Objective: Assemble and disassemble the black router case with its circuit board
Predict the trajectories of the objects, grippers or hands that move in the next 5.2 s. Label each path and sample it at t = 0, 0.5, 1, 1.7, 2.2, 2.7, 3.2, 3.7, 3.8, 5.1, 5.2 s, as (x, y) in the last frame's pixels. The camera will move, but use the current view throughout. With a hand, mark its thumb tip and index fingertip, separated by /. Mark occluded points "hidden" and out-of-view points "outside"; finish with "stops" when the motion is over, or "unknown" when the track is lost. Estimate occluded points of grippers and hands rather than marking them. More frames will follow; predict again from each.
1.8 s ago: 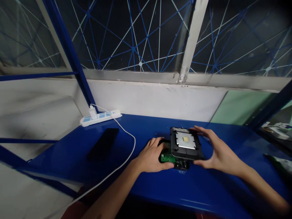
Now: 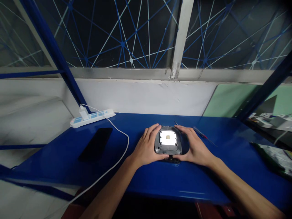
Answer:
left hand: (166, 156)/(161, 125) (165, 155)/(163, 127) (170, 152)/(179, 127) (175, 164)/(161, 120) (174, 166)/(164, 121) (173, 158)/(157, 118) (168, 154)/(162, 120) (169, 159)/(164, 124) (169, 158)/(164, 124) stops
right hand: (174, 155)/(176, 127) (174, 155)/(178, 127) (174, 154)/(179, 126) (175, 169)/(176, 126) (173, 161)/(176, 127) (173, 155)/(182, 122) (175, 154)/(181, 122) (175, 158)/(180, 123) (175, 158)/(180, 123) (175, 159)/(177, 124) (175, 160)/(176, 125)

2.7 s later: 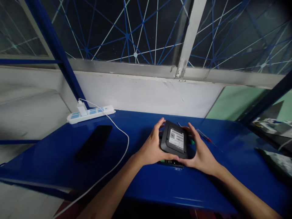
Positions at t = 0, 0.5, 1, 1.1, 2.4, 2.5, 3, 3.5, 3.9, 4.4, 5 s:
black router cover with white label: (175, 140) (174, 141) (174, 143) (174, 143) (174, 144) (174, 145) (173, 149) (173, 150) stops
left hand: (178, 162)/(162, 118) (172, 157)/(167, 121) (173, 163)/(169, 125) (173, 162)/(170, 125) (173, 161)/(170, 127) (174, 162)/(169, 127) (174, 166)/(170, 134) (175, 170)/(171, 139) (175, 167)/(172, 139) (176, 168)/(173, 140) (174, 155)/(173, 139)
right hand: (177, 159)/(188, 123) (178, 158)/(187, 124) (179, 162)/(186, 125) (179, 162)/(186, 124) (179, 163)/(184, 126) (179, 164)/(182, 127) (179, 168)/(177, 131) (179, 169)/(176, 132) (180, 171)/(175, 133) stops

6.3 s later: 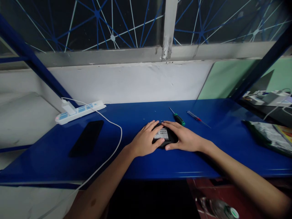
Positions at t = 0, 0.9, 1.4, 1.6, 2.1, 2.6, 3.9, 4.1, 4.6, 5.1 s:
screwdriver with clear and red handle: (197, 118) (197, 118) (197, 118) (194, 117) (189, 114) (190, 106) (163, 116) (162, 115) (168, 110) (178, 107)
left hand: (164, 139)/(163, 125) (163, 139)/(164, 128) (165, 146)/(164, 127) stops
right hand: (166, 150)/(162, 123) (167, 135)/(164, 122) (176, 119)/(176, 114) (177, 119)/(178, 114) (190, 116)/(188, 113) (196, 106)/(201, 94) (168, 120)/(166, 118) (168, 120)/(167, 118) (173, 112)/(174, 109) (189, 103)/(191, 100)

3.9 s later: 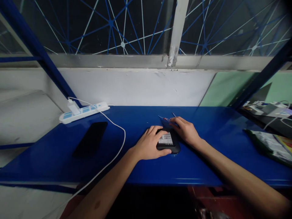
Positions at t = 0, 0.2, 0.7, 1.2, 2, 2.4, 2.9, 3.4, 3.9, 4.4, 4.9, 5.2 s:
screwdriver with clear and red handle: (167, 120) (167, 119) (174, 115) (184, 112) (183, 120) (182, 120) (178, 116) (163, 121) (157, 119) (180, 116) (183, 124) (182, 125)
left hand: (170, 153)/(169, 134) (170, 152)/(169, 134) (169, 152)/(169, 134) (169, 152)/(168, 133) (169, 152)/(168, 134) (170, 152)/(169, 134) (170, 153)/(169, 134) (170, 153)/(169, 133) (170, 152)/(169, 133) (170, 150)/(166, 130) (168, 147)/(166, 129) (168, 147)/(166, 130)
right hand: (172, 125)/(170, 123) (172, 124)/(170, 122) (178, 117)/(179, 114) (194, 109)/(195, 106) (188, 111)/(187, 109) (188, 112)/(187, 109) (186, 114)/(187, 112) (170, 122)/(171, 119) (163, 119)/(164, 116) (190, 108)/(189, 106) (186, 112)/(183, 112) (183, 114)/(181, 114)

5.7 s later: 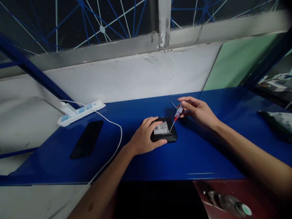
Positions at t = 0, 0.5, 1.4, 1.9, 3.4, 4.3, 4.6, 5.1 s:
screwdriver with clear and red handle: (177, 117) (176, 117) (179, 117) (176, 108) (165, 120) (165, 121) (172, 114) (177, 112)
left hand: (165, 142)/(163, 123) (165, 142)/(163, 123) (165, 142)/(163, 123) (166, 145)/(169, 130) (148, 121)/(150, 123) (150, 122)/(152, 123) (154, 126)/(155, 123) (163, 135)/(160, 125)
right hand: (181, 103)/(178, 101) (181, 103)/(178, 102) (182, 102)/(179, 101) (185, 98)/(185, 96) (175, 109)/(173, 107) (174, 112)/(172, 108) (180, 106)/(180, 101) (183, 103)/(182, 98)

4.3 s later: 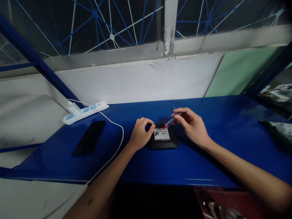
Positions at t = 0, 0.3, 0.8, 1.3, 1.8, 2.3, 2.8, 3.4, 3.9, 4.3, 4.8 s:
black router cover with white label: (163, 136) (164, 136) (164, 136) (168, 140) (168, 140) (168, 140) (168, 140) (168, 140) (167, 139) (168, 141) (169, 141)
screwdriver with clear and red handle: (167, 125) (173, 118) (178, 117) (180, 116) (181, 117) (182, 117) (181, 116) (182, 116) (182, 117) (181, 116) (184, 118)
left hand: (152, 125)/(153, 126) (155, 129)/(156, 126) (163, 139)/(162, 128) (169, 156)/(167, 130) (169, 157)/(167, 130) (169, 157)/(167, 130) (169, 156)/(167, 130) (169, 155)/(167, 130) (169, 154)/(168, 130) (170, 155)/(168, 131) (170, 158)/(169, 130)
right hand: (175, 116)/(174, 113) (181, 111)/(181, 106) (185, 108)/(184, 104) (185, 109)/(184, 97) (184, 109)/(184, 101) (183, 110)/(183, 101) (185, 109)/(184, 97) (182, 111)/(183, 102) (183, 111)/(186, 98) (188, 110)/(188, 97) (186, 111)/(189, 99)

